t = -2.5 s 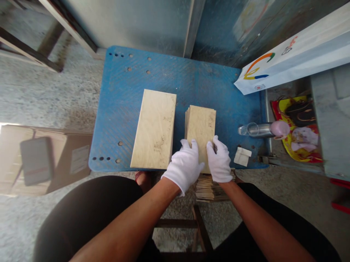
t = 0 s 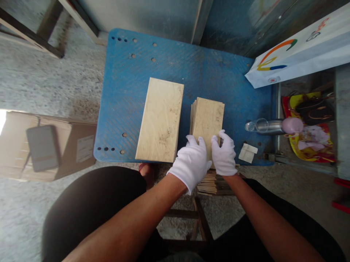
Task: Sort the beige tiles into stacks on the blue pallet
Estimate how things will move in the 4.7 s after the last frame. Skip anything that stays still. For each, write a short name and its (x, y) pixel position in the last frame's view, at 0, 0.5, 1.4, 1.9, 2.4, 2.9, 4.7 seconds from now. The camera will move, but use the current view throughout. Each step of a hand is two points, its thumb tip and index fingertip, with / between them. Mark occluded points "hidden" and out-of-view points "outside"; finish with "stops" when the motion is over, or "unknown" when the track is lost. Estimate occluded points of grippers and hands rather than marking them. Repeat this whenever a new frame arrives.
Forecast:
left hand: (209, 162)/(200, 137) (209, 162)/(200, 138) (206, 150)/(197, 131) (210, 154)/(200, 131) (212, 157)/(201, 133) (210, 159)/(202, 135) (212, 169)/(205, 151)
right hand: (215, 138)/(219, 132) (215, 138)/(219, 132) (212, 139)/(214, 136) (220, 138)/(223, 134) (219, 156)/(223, 149) (214, 165)/(219, 160) (190, 172)/(192, 168)

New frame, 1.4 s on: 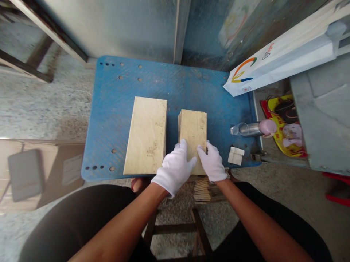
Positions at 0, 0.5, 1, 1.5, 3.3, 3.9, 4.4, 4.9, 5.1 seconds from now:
left hand: (193, 158)/(183, 141) (196, 162)/(185, 141) (197, 165)/(186, 142) (196, 166)/(186, 144) (199, 176)/(192, 159) (198, 177)/(193, 161) stops
right hand: (199, 147)/(202, 144) (205, 145)/(209, 141) (207, 162)/(211, 155) (204, 172)/(209, 166) (182, 182)/(184, 178) stops

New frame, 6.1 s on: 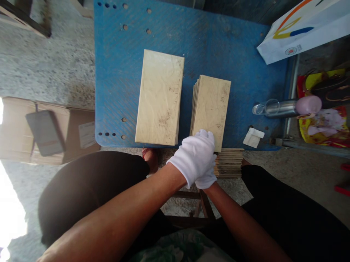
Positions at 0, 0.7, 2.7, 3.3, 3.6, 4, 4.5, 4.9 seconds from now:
left hand: (214, 153)/(209, 140) (213, 152)/(209, 142) (216, 160)/(208, 146) (217, 167)/(208, 151) (218, 172)/(209, 156) (217, 178)/(208, 160) stops
right hand: (199, 156)/(201, 151) (199, 155)/(201, 148) (202, 164)/(202, 164) (220, 177)/(248, 166) (214, 175)/(247, 168) (214, 173)/(245, 172) (211, 174)/(246, 171) (213, 172)/(245, 170)

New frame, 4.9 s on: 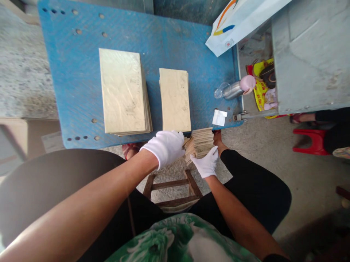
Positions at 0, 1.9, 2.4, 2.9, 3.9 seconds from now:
small bunch of beige tiles: (204, 151) hidden (229, 225) (205, 188) (214, 98)

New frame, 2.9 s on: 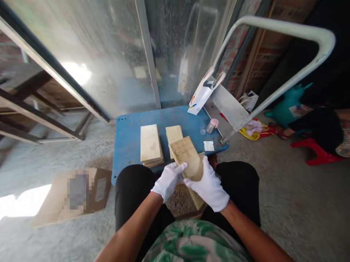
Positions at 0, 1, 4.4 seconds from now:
small bunch of beige tiles: (190, 166) (195, 132) (192, 139)
left hand: (191, 164)/(191, 162) (166, 121)/(167, 122) (175, 135)/(175, 134)
right hand: (186, 179)/(206, 157) (187, 137)/(199, 131) unknown

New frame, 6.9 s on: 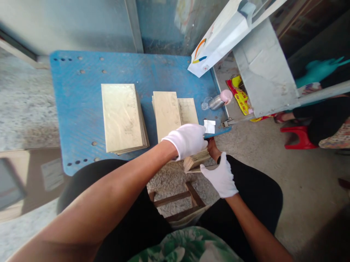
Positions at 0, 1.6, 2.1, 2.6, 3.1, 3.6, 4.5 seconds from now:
small bunch of beige tiles: (197, 159) (198, 121) (192, 114) (189, 115) (188, 115) (192, 111) (192, 111)
left hand: (206, 142)/(200, 137) (195, 106)/(190, 114) unknown
right hand: (203, 165)/(226, 153) (186, 128)/(204, 113) (181, 117)/(197, 112) (179, 119)/(198, 109) (181, 117)/(197, 112) (199, 112)/(202, 111) (209, 107)/(206, 110)

